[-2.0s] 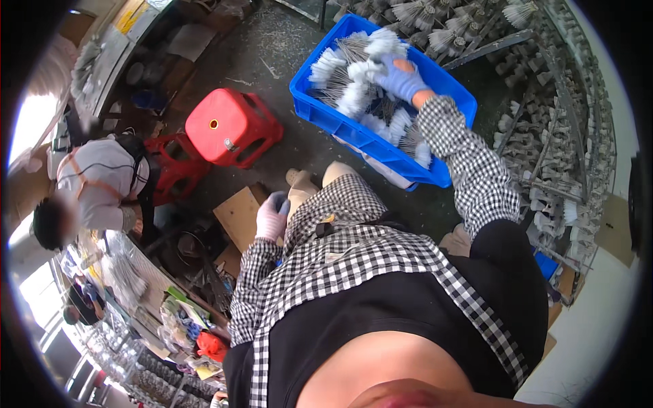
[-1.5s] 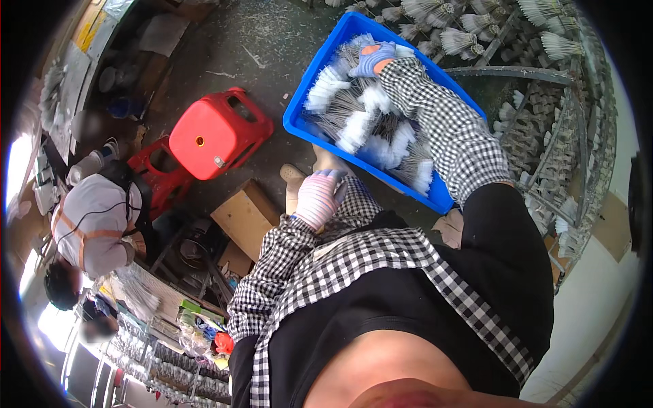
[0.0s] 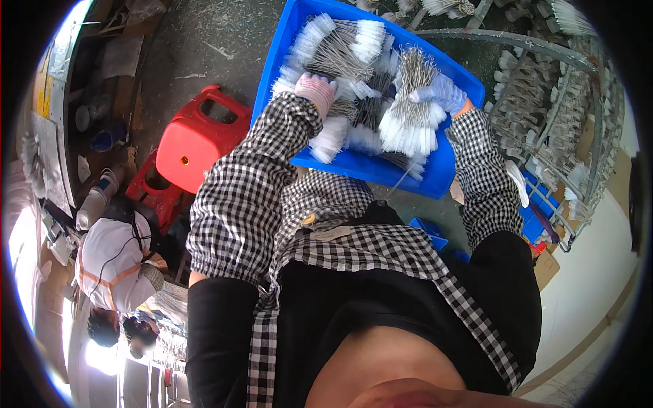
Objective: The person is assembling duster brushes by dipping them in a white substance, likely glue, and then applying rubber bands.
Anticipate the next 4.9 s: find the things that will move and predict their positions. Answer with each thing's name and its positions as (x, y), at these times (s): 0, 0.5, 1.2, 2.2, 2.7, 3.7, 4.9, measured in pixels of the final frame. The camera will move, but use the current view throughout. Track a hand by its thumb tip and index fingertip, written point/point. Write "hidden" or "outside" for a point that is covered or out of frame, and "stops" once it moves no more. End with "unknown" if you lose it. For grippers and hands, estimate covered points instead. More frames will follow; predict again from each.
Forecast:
large bunch of white wire brushes: (412, 102) (407, 123) (400, 133) (411, 132) (430, 113) (336, 15) (78, 139)
large bunch of white wire brushes: (324, 117) (311, 116) (307, 114) (296, 101) (257, 146) (138, 225) (61, 165)
left hand: (324, 102)/(328, 83) (315, 102)/(310, 92) (304, 102)/(304, 90) (289, 106)/(293, 83) (268, 163)/(275, 125) (143, 239)/(134, 214) (63, 169)/(61, 155)
right hand: (413, 95)/(399, 70) (406, 118)/(397, 92) (401, 127)/(392, 92) (413, 125)/(406, 101) (444, 96)/(431, 74) outside (82, 108)/(90, 107)

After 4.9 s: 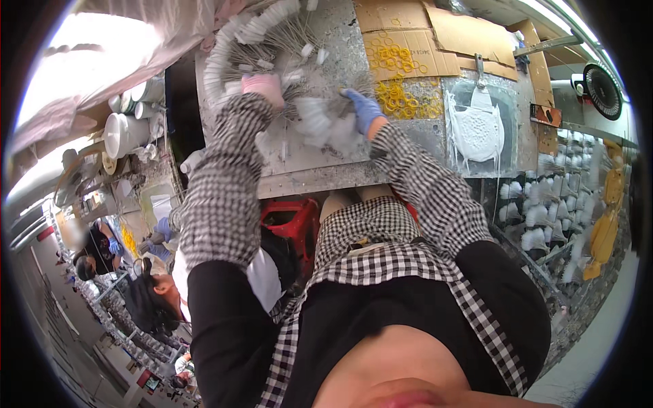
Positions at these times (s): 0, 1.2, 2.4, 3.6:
large bunch of white wire brushes: (326, 112) (325, 96) stops
red plastic stool: (411, 212) (421, 224) hidden hidden
left hand: (285, 108)/(277, 86) (421, 159)/(428, 153) (419, 160)/(420, 157) (263, 95)/(262, 92)
right hand: (347, 95)/(346, 99) (457, 230)/(461, 232) (612, 210)/(620, 213) outside

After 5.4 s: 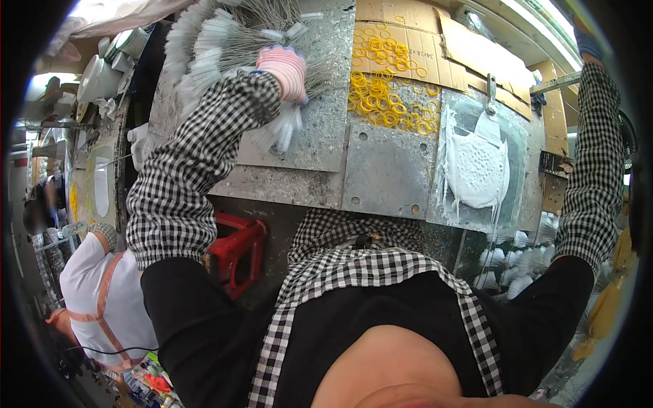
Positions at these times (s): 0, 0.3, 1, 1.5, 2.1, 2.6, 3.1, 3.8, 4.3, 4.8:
large bunch of white wire brushes: (281, 100) (245, 129) (252, 137) (262, 144) (274, 93) (295, 92) stops
small bundle of white wire brushes: hidden hidden hidden hidden (234, 169) (344, 175) (431, 196) (412, 187) (410, 192) (419, 140)
left hand: (301, 95)/(289, 63) (273, 138)/(275, 110) (277, 150)/(285, 130) (281, 172)/(285, 153) (264, 170)/(267, 151) (363, 175)/(375, 139) (436, 161)/(436, 126) (430, 168)/(426, 126) (432, 165)/(463, 156) (448, 134)/(470, 129)

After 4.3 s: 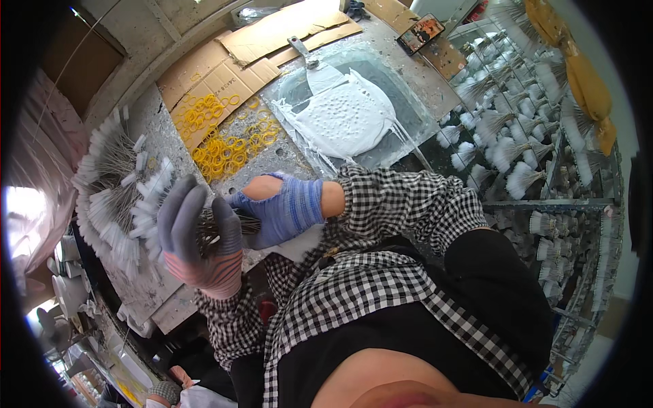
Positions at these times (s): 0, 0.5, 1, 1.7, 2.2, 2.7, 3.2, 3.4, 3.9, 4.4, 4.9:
small bundle of white wire brushes: (240, 224) (243, 172) (256, 217) (243, 183) (249, 191) (252, 210) (263, 217) (236, 192) (256, 193) (338, 124) (340, 119)
left hand: (215, 199)/(195, 183) (248, 149)/(250, 129) (252, 208)/(262, 199) (243, 143)/(251, 127) (252, 162)/(259, 152) (235, 201)/(239, 199) (265, 205)/(272, 201) (232, 166)/(242, 150) (250, 169)/(262, 155) (354, 94)/(365, 82) (362, 82)/(369, 72)
right hand: (251, 257)/(234, 228) (234, 191)/(234, 180) (251, 221)/(243, 207) (239, 198)/(242, 185) (243, 204)/(240, 196) (257, 215)/(249, 197) (256, 221)/(252, 209) (237, 204)/(240, 196) (245, 201)/(247, 191) (328, 118)/(321, 113) (328, 113)/(320, 98)

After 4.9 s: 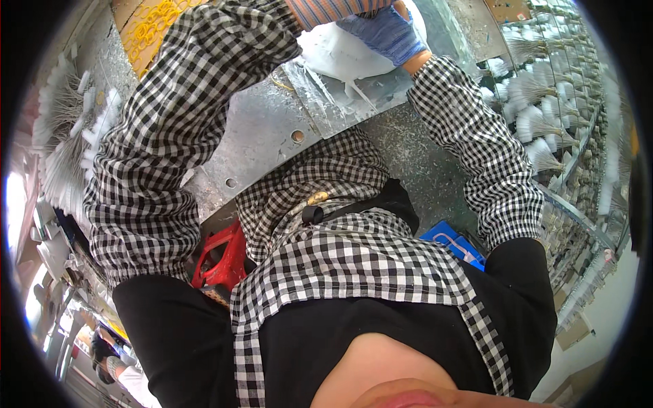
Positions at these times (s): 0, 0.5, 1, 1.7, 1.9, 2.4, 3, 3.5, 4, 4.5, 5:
small bundle of white wire brushes: (357, 22) (349, 17) (355, 20) (363, 7) outside (232, 9) (177, 159) (139, 238) (126, 179) (122, 155) (167, 131)
yellow rubber band: hidden hidden hidden hidden hidden hidden hidden hidden (174, 35) (108, 98) (98, 81)
right hand: (336, 16)/outside (329, 15)/(329, 3) (321, 10)/outside outside outside (315, 62)/(315, 16) outside/(186, 329) (204, 44)/(205, 41) (183, 34)/(188, 30) (127, 96)/(122, 113) (145, 186)/(94, 76)

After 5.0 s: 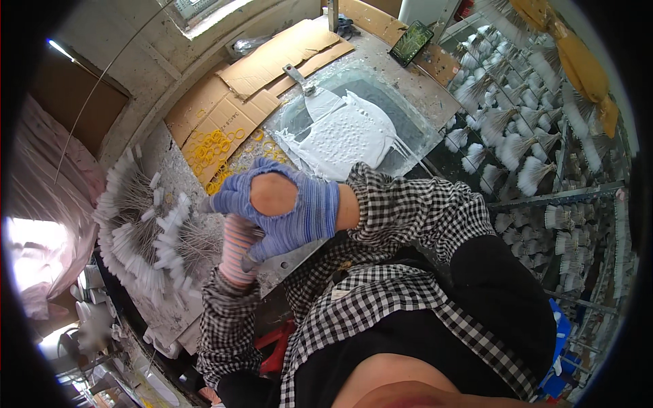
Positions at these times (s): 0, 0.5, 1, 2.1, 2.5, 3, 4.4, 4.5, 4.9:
small bundle of white wire brushes: (250, 226) (270, 226) (260, 229) (280, 231) (273, 228) (264, 203) (336, 125) (330, 130) (312, 107)
yellow rubber band: (234, 197) (238, 187) hidden hidden hidden (219, 180) (361, 125) (357, 133) hidden
left hand: (262, 221)/(255, 208) (268, 208)/(272, 194) (293, 217)/(271, 180) (273, 241)/(276, 229) (272, 233)/(279, 223) (258, 191)/(251, 175) (347, 135)/(351, 114) (343, 137)/(348, 115) (325, 95)/(317, 79)
right hand: (249, 248)/(217, 191) (263, 198)/(225, 177) (245, 239)/(223, 226) (361, 214)/(357, 206) (365, 211)/(361, 204) (346, 176)/(342, 170) (339, 146)/(335, 133) (337, 148)/(333, 136) (329, 134)/(333, 121)

